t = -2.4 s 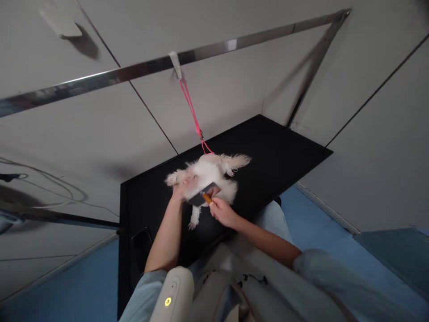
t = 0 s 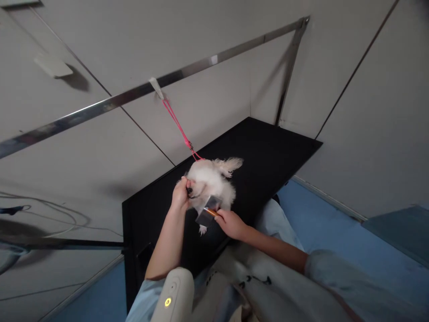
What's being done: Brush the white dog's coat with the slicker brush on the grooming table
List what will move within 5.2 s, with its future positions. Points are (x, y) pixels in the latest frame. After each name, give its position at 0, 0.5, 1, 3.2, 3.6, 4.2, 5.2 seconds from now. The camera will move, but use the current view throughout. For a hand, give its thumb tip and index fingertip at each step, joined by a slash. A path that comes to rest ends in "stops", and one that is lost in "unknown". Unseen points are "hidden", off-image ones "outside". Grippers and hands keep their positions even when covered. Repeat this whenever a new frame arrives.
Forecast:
slicker brush with orange handle: (209, 212) (203, 202) (243, 211) (217, 221) (244, 229) (257, 205) (236, 213)
small white dog: (209, 182) (206, 179) (203, 190) (200, 201) stops
left hand: (186, 172)/(187, 186) (180, 177)/(182, 191) (176, 206)/(183, 217) (198, 243)/(202, 239) unknown
right hand: (215, 213)/(215, 217) (214, 212)/(214, 213) (242, 210)/(244, 215) (229, 215)/(231, 220) (248, 225)/(255, 231) (249, 208)/(258, 212) (242, 211)/(248, 215)

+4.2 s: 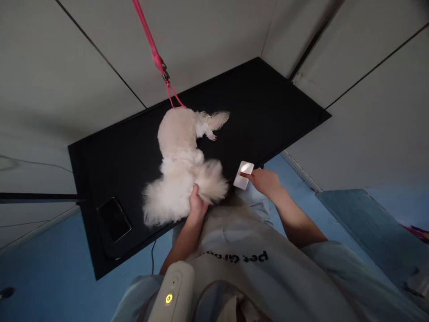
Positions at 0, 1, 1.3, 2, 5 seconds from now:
slicker brush with orange handle: (245, 175) (220, 180) (211, 179) (240, 170) (217, 162)
right hand: (236, 177)/(244, 182) (227, 179)/(232, 183) (226, 177)/(230, 181) (237, 174)/(241, 177) (224, 155)/(227, 150)

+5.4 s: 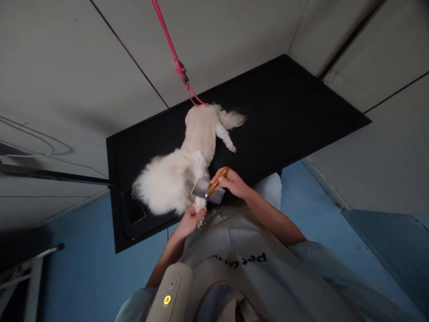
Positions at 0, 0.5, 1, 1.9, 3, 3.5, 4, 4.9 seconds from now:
slicker brush with orange handle: (210, 189) (205, 168) (207, 182) (215, 192) (208, 207) (208, 188) (216, 220) (221, 211)
small white dog: (190, 163) (182, 164) (179, 168) (185, 168) (182, 171) (178, 169) (180, 170) (183, 156)
left hand: (208, 208)/(202, 211) (190, 219)/(189, 221) (188, 221)/(191, 226) (212, 223)/(211, 226) (204, 232)/(206, 230) (172, 227)/(177, 240) (205, 220)/(208, 233) (184, 176)/(194, 175)
right hand: (219, 172)/(218, 171) (207, 165)/(208, 162) (211, 175)/(213, 174) (210, 187)/(212, 184) (209, 194)/(209, 188) (211, 183)/(212, 180) (194, 203)/(198, 208) (213, 204)/(215, 209)

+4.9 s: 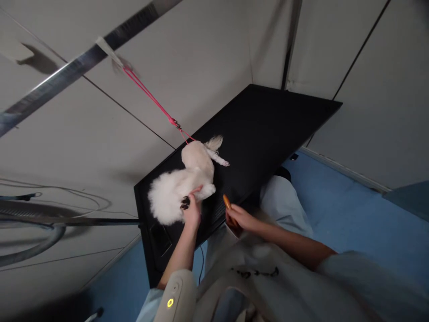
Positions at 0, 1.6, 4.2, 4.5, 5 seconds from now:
slicker brush with orange handle: (231, 217) (207, 181) (202, 179) (203, 174) (199, 178)
small white dog: (188, 177) (185, 177) hidden (206, 158) (205, 161)
left hand: (192, 192)/(201, 191) (149, 212)/(158, 203) unknown
right hand: (222, 212)/(225, 217) (217, 170)/(218, 173) (207, 172)/(209, 171) (206, 170)/(208, 169) (203, 169)/(205, 169)

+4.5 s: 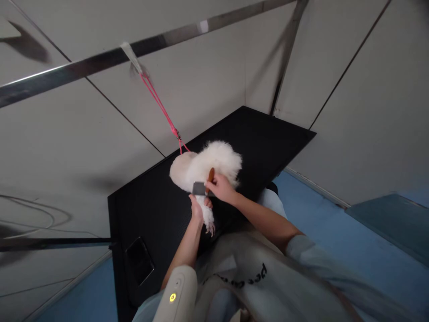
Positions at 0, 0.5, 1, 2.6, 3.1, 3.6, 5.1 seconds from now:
slicker brush with orange handle: (204, 187) (200, 191) (197, 200) (209, 218) (206, 214) (203, 209) (204, 192)
small white dog: (204, 170) (204, 173) (207, 178) (208, 179) (207, 179) (208, 178) (210, 176)
left hand: (189, 193)/(203, 201) (214, 206)/(212, 209) (223, 215)/(220, 221) (199, 239)/(200, 251) (191, 236)/(195, 252) (205, 243)/(201, 252) (221, 239)/(219, 239)
right hand: (208, 182)/(209, 182) (204, 182)/(206, 181) (198, 195)/(200, 195) (213, 206)/(216, 209) unknown

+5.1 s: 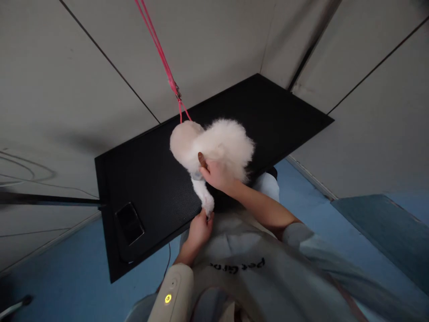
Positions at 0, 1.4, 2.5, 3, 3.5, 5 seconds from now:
slicker brush with orange handle: (201, 166) (211, 197) (237, 220) (207, 175) (210, 169) (205, 168)
small white dog: (209, 150) (212, 150) (217, 150) (227, 147) hidden (232, 146)
left hand: (213, 214)/(212, 214) (191, 209)/(195, 227) (217, 181)/(220, 176) (223, 157)/(207, 168) unknown
right hand: (198, 173)/(203, 175) (219, 185)/(217, 188) (234, 212)/(237, 220) (203, 198)/(193, 193) (204, 199)/(195, 195) (212, 185)/(205, 184)

